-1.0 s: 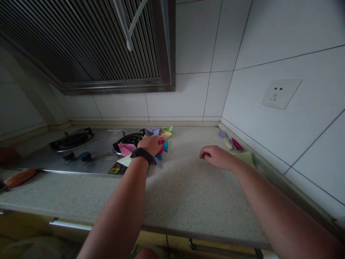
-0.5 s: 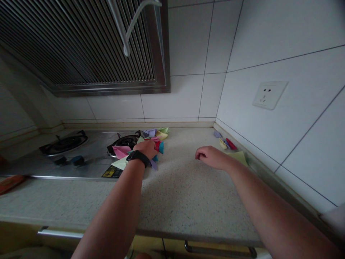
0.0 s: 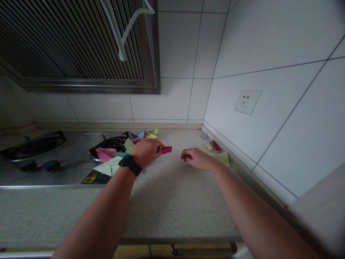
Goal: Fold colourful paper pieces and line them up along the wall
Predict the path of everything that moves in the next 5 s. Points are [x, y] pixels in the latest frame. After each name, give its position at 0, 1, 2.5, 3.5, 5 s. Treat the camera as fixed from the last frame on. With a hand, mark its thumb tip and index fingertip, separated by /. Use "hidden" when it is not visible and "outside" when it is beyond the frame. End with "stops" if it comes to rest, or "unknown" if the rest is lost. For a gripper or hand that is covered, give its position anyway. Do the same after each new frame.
magenta folded paper boat: [166, 150] [177, 157] stops
left hand: [162, 150]/[164, 148] [177, 160]/[176, 160] [177, 160]/[179, 162] [173, 153]/[179, 149] [179, 159]/[180, 158]
right hand: [187, 158]/[181, 160] [182, 158]/[181, 158] [183, 157]/[183, 158] [182, 162]/[180, 158] [180, 160]/[182, 162]

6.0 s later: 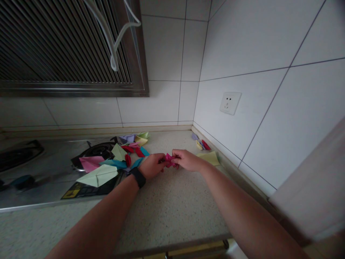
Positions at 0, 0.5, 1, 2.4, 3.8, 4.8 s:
magenta folded paper boat: [169, 160] [169, 159] [169, 159] [163, 154] [193, 139] [195, 138]
left hand: [170, 162]/[170, 164] [170, 163]/[169, 163] [168, 159]/[168, 160] [165, 154]/[165, 154] [195, 137]/[192, 136] [197, 140]/[196, 136]
right hand: [171, 161]/[175, 162] [173, 159]/[172, 158] [172, 159]/[173, 161] [172, 149]/[172, 150] [188, 140]/[184, 145] [186, 140]/[178, 147]

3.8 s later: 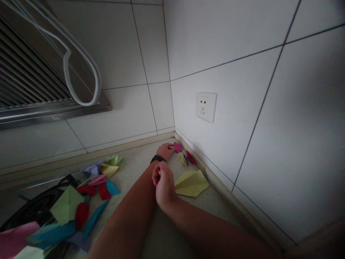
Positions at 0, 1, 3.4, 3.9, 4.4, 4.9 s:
narrow blue folded paper boat: [95, 217] [95, 217] [95, 217] [95, 217] [95, 217] [100, 211]
right hand: [162, 165]/[156, 174] [158, 166]/[150, 178] [139, 183]/[138, 196] [138, 184]/[138, 194] stops

